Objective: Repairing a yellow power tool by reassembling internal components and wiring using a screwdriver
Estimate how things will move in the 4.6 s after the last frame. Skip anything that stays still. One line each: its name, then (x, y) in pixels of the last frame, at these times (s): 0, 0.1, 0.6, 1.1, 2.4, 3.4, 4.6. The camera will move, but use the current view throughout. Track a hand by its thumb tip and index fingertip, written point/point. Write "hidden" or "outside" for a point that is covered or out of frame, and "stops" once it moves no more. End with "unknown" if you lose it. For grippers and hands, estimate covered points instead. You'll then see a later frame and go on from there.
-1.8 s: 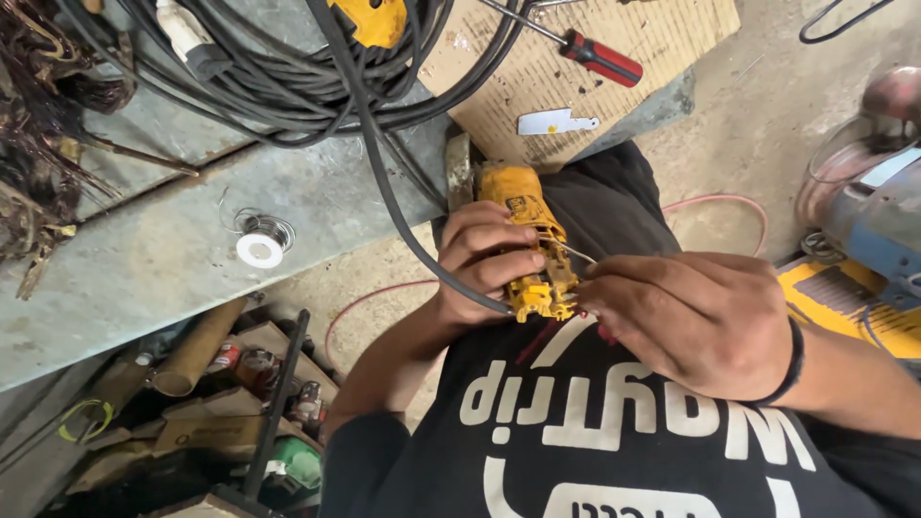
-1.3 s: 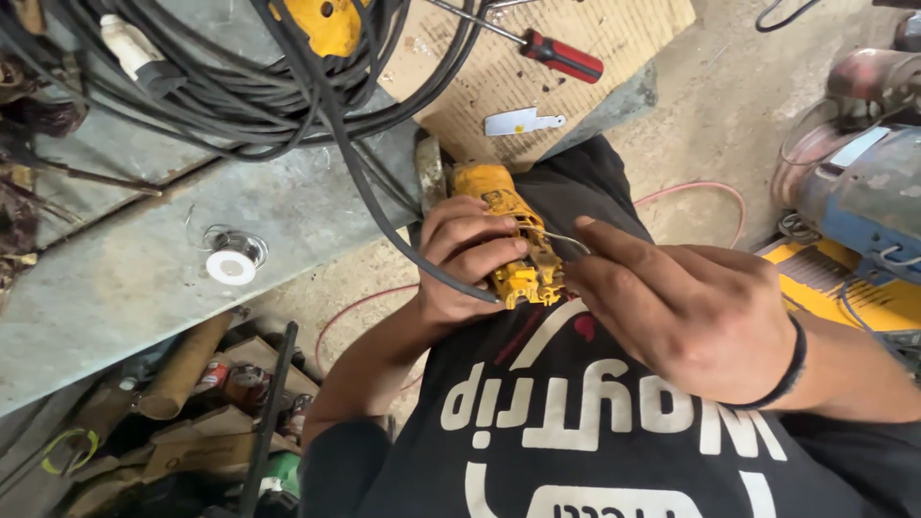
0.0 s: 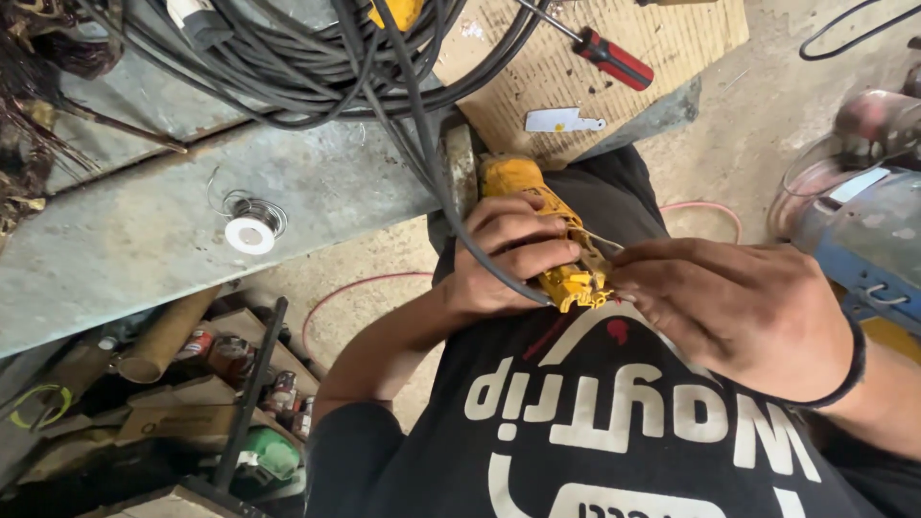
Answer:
yellow angle grinder with black cord: (535, 227) (532, 228) (524, 227) (527, 232) (498, 254) (485, 261) (481, 244)
left hand: (579, 287)/(576, 247) (575, 284)/(575, 249) (567, 286)/(570, 254) (570, 288)/(570, 260) (501, 321)/(494, 292) (482, 356)/(486, 334) (480, 317)/(478, 321)
right hand: (638, 302)/(617, 283) (631, 307)/(617, 284) (612, 320)/(608, 294) (614, 320)/(602, 304) (535, 283)/(524, 277) (524, 306)/(519, 306) (509, 297)/(498, 281)

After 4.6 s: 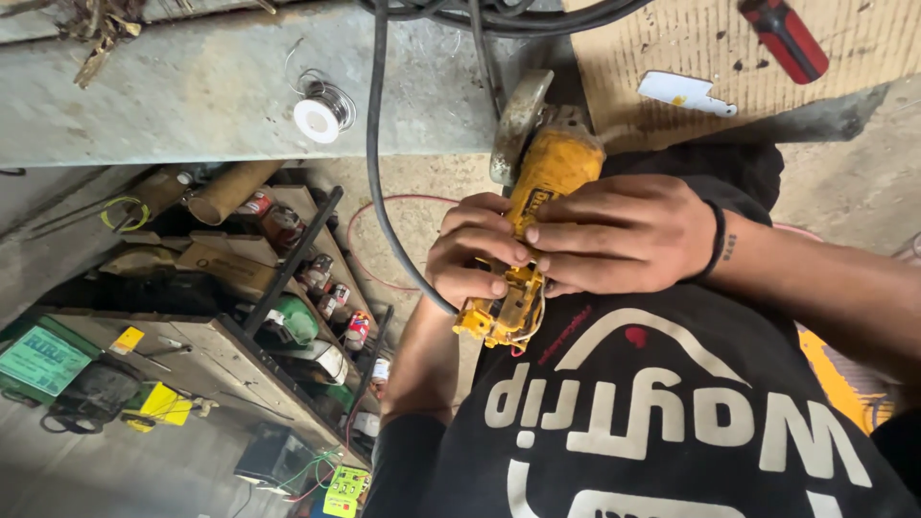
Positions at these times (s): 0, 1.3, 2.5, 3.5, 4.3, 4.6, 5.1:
left hand: (508, 289)/(504, 292) (512, 280)/(496, 283) (525, 280)/(525, 285) (544, 295)/(520, 284) (537, 268)/(532, 275) (536, 271)/(524, 271) (591, 308)/(549, 254)
right hand: (543, 284)/(537, 265) (534, 280)/(518, 270) (560, 291)/(545, 277) (564, 269)/(540, 256) (572, 281)/(555, 265) (559, 286)/(544, 264) (737, 66)/outside

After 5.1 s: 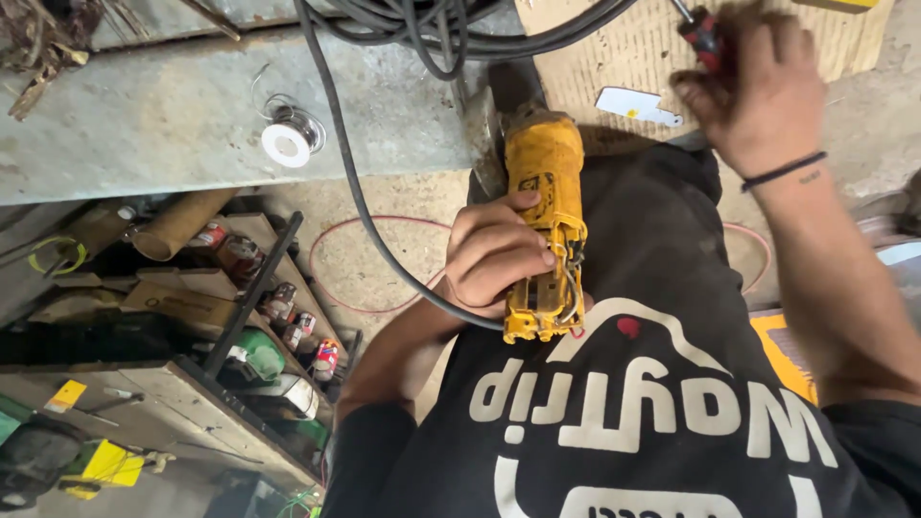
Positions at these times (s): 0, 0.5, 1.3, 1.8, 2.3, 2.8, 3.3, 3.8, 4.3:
yellow angle grinder with black cord: (543, 216) (529, 227) (524, 240) stops
red-handled screwdriver: (695, 26) (751, 205) (715, 330) (716, 330) (720, 331) (721, 331) (714, 333) stops
left hand: (590, 303)/(549, 254) (554, 286)/(549, 262) (550, 300)/(552, 285) (550, 305)/(555, 288) (550, 309)/(559, 286) (553, 307)/(560, 286) (548, 306)/(556, 288) (552, 296)/(554, 271) (553, 287)/(555, 271)
right hand: (685, 80)/(734, 17) (787, 230)/(768, 189) (771, 346)/(721, 304) (766, 341)/(717, 308) (776, 343)/(724, 309) (774, 345)/(720, 308) (766, 351)/(715, 306) (764, 350)/(708, 311) (765, 345)/(707, 310)

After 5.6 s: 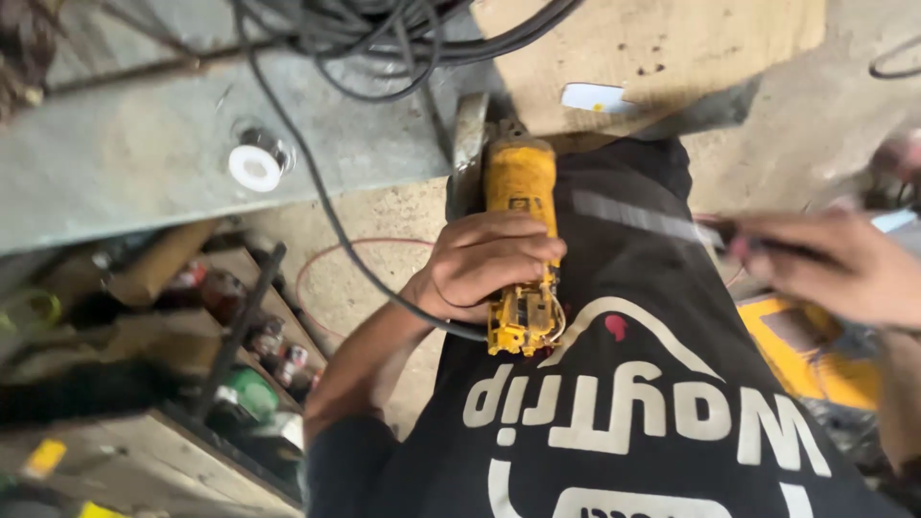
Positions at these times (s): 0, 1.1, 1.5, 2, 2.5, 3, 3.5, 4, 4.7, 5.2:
yellow angle grinder with black cord: (520, 226) (532, 237) (524, 239) (530, 238) (524, 240) (523, 241) (555, 237) (582, 217) (571, 214) (570, 207)
red-handled screwdriver: (712, 236) (662, 7) stops
left hand: (542, 297)/(537, 267) (564, 304)/(552, 258) (559, 301)/(556, 260) (563, 303)/(558, 262) (554, 300)/(552, 266) (548, 303)/(551, 264) (586, 338)/(593, 250) (610, 287)/(598, 202) (644, 266)/(623, 188) (633, 225)/(638, 182)
right hand: (753, 271)/(718, 249) (604, 344)/(579, 309) (579, 338)/(562, 309) (595, 337)/(569, 306) (585, 338)/(560, 308) (584, 342)/(557, 309) (633, 309)/(607, 263) (670, 228)/(621, 197) (717, 229)/(675, 182) (633, 275)/(628, 242)

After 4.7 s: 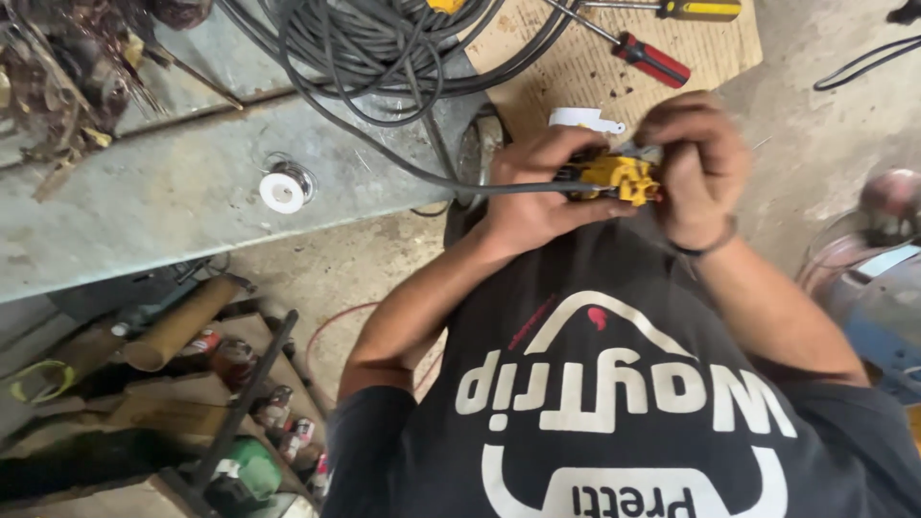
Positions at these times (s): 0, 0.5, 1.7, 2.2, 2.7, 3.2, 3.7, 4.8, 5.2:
yellow angle grinder with black cord: (561, 176) (560, 169) (587, 154) (589, 131) (591, 131) (566, 129) (561, 119) (556, 117) (553, 131)
left hand: (630, 211)/(602, 145) (619, 194)/(617, 152) (658, 184)/(646, 124) (675, 129)/(654, 86) (626, 160)/(626, 68) (601, 167)/(618, 80) (592, 138)/(607, 65) (579, 152)/(600, 55) (577, 159)/(614, 78)
right hand: (687, 165)/(647, 142) (618, 202)/(611, 181) (684, 144)/(682, 125) (722, 69)/(707, 56) (730, 52)/(724, 43) (696, 73)/(704, 59) (676, 59)/(691, 55) (673, 74)/(689, 61) (673, 98)/(682, 86)

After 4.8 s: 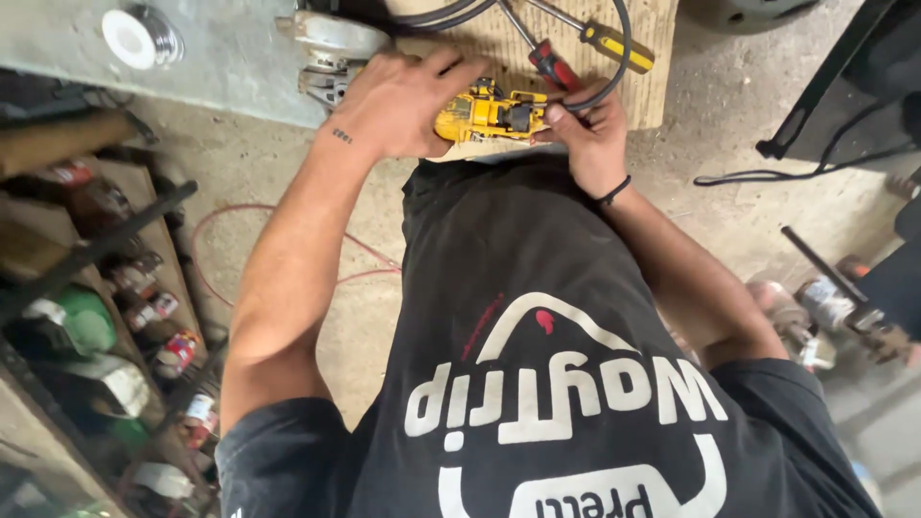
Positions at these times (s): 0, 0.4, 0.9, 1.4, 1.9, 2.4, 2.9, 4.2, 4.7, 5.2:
yellow angle grinder with black cord: (429, 104) (418, 116) (415, 125) (414, 127) (423, 122) stops
left hand: (439, 148)/(484, 62) (436, 154)/(483, 91) (429, 168)/(480, 114) (434, 172)/(484, 116) (441, 166)/(494, 108) (443, 159)/(492, 100) (443, 160)/(494, 97) (447, 156)/(496, 93) (447, 158)/(494, 99) (449, 149)/(491, 93)
right hand: (550, 114)/(571, 108) (542, 137)/(557, 130) (555, 149)/(566, 120) (554, 154)/(565, 145) (540, 141)/(548, 130) (535, 126)/(537, 110) (549, 121)/(547, 108) (551, 123)/(552, 120) (539, 132)/(531, 110) (538, 112)/(535, 96)

